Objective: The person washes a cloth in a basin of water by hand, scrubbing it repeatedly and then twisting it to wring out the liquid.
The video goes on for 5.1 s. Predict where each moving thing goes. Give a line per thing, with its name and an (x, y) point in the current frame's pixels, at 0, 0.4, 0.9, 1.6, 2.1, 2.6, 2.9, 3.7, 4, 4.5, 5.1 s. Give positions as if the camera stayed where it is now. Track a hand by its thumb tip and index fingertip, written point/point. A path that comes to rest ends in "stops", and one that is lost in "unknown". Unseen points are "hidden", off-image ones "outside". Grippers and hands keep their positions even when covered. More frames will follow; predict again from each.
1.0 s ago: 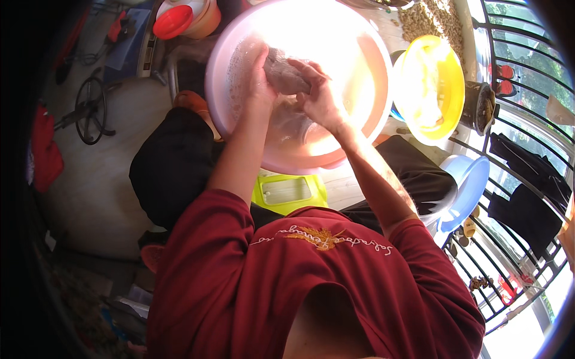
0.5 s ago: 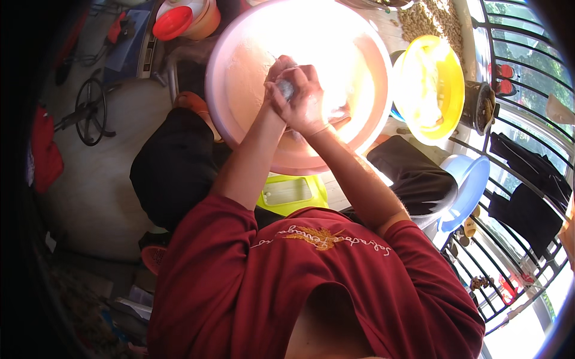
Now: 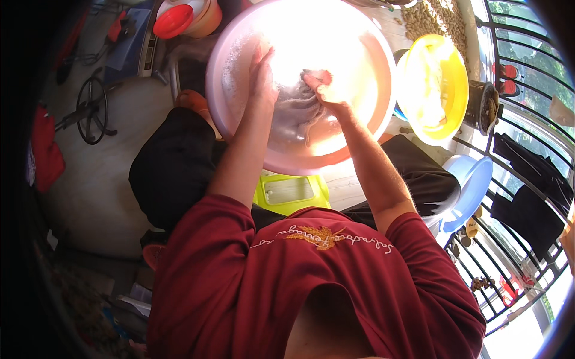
wet grey cloth: (293, 93) (290, 78) (300, 97) (290, 83) (307, 82) (292, 87) (300, 78) (307, 74) (284, 71) (289, 76) (291, 75)
left hand: (272, 45)/(271, 43) (281, 51)/(295, 53) (291, 62)/(300, 66) (279, 52)/(292, 54) (295, 62)/(305, 64) (280, 52)/(271, 45) (278, 46)/(295, 53) (279, 47)/(292, 44) (253, 31)/(256, 29) (314, 71)/(308, 72) (285, 51)/(298, 58)
right hand: (307, 78)/(309, 73) (279, 110)/(277, 98) (298, 67)/(307, 68) (300, 101)/(288, 79) (293, 73)/(301, 70) (307, 94)/(319, 74) (301, 93)/(295, 71) (323, 62)/(320, 51) (323, 82)/(321, 67) (310, 85)/(312, 75) (271, 119)/(272, 102)

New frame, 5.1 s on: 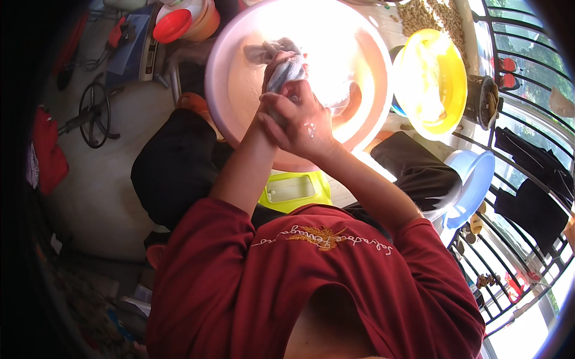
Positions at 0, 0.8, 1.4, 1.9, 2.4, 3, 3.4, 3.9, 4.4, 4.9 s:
wet grey cloth: (287, 74) (276, 76) (287, 73) (289, 70) (298, 78) (303, 82) (289, 80) (286, 71) (307, 79) (317, 69)
left hand: (280, 51)/(293, 58) (265, 60)/(256, 62) (277, 55)/(286, 63) (283, 51)/(288, 50) (276, 47)/(286, 56) (289, 59)/(303, 58) (278, 54)/(279, 54) (284, 54)/(296, 57) (298, 56)/(308, 53) (287, 60)/(287, 61)
right hand: (268, 117)/(268, 100) (305, 83)/(309, 71) (275, 102)/(276, 90) (307, 81)/(318, 59) (316, 84)/(308, 73) (310, 60)/(313, 60) (306, 99)/(314, 73) (294, 107)/(278, 100) (315, 59)/(317, 57) (336, 92)/(333, 57)

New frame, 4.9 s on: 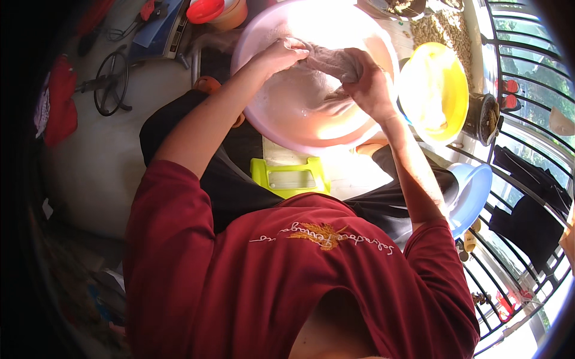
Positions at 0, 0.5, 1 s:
wet grey cloth: (332, 63) (378, 65) (340, 62)
left hand: (307, 52)/(306, 54) (301, 21)/(305, 21) (338, 75)/(343, 64)
right hand: (348, 83)/(348, 53) (426, 61)/(442, 2) (346, 32)/(344, 30)

